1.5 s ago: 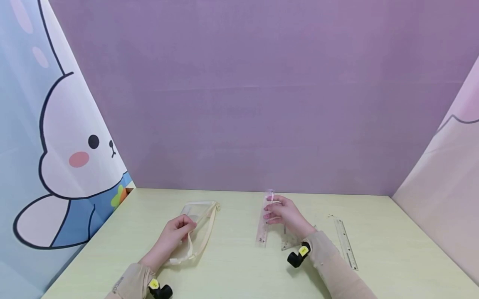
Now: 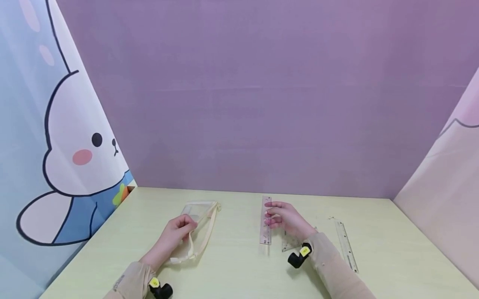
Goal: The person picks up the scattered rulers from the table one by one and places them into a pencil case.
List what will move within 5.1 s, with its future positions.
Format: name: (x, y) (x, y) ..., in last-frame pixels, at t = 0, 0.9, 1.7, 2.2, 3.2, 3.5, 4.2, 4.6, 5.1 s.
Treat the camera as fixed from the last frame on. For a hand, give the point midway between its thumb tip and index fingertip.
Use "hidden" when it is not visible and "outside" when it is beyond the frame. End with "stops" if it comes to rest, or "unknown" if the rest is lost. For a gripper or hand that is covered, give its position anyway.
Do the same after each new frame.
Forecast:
pink translucent straight ruler: (266, 220) (259, 222) (247, 221) (239, 221) (221, 223) (215, 225) (203, 229) (196, 229) hidden
right hand: (265, 209) (258, 211) (246, 211) (237, 211) (219, 217) (213, 218) (202, 221) (202, 225) (226, 214)

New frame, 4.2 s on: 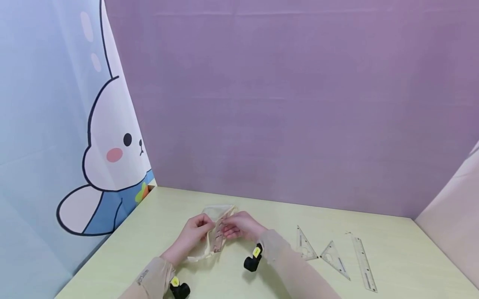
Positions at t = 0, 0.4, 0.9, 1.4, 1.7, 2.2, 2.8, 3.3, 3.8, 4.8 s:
long clear set square: (305, 247) (305, 247) (305, 247) (305, 247) (305, 247) (305, 247) (318, 259) (323, 261) (319, 260) (313, 252)
right hand: (219, 225) (218, 228) (243, 220) (293, 215) (300, 228) (295, 241) (294, 243) (292, 244) (288, 237) (292, 241)

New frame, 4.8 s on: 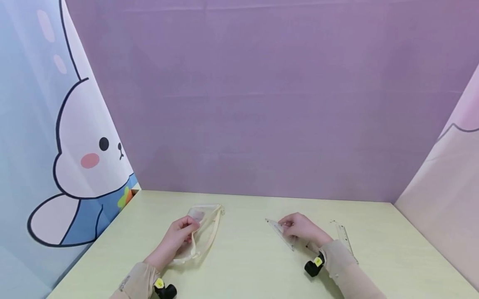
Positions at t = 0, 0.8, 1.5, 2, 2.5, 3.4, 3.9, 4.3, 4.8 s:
long clear set square: (285, 231) (285, 223) (289, 220) (288, 220) (287, 220) (282, 224) (276, 229) (268, 233) (247, 233)
right hand: (280, 230) (282, 218) (284, 215) (284, 216) (285, 212) (280, 215) (275, 220) (267, 223) (250, 223)

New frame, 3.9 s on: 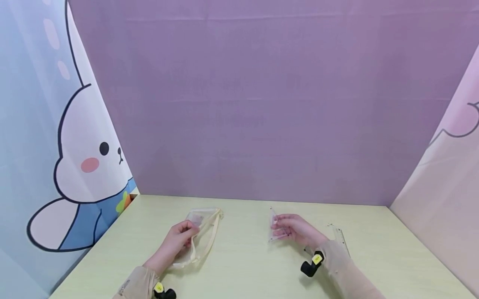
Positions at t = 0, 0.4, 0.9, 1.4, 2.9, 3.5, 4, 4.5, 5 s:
long clear set square: (277, 228) (270, 231) (253, 232) (240, 235) (210, 233) (204, 235) stops
right hand: (274, 223) (266, 226) (249, 227) (236, 230) (208, 229) (201, 233) (204, 233) (200, 240) (202, 242)

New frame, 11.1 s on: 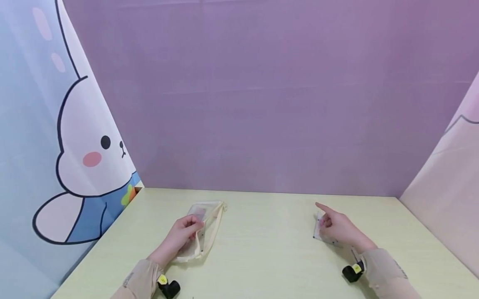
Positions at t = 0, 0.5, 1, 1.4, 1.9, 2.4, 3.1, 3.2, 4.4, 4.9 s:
clear isosceles set square: (323, 230) (322, 223) (321, 223) (317, 220) (313, 220) (308, 220) (297, 219) (295, 219) (276, 217) (268, 218)
right hand: (317, 218) (319, 216) (316, 216) (313, 214) (311, 215) (305, 215) (295, 214) (294, 213) (275, 212) (268, 212)

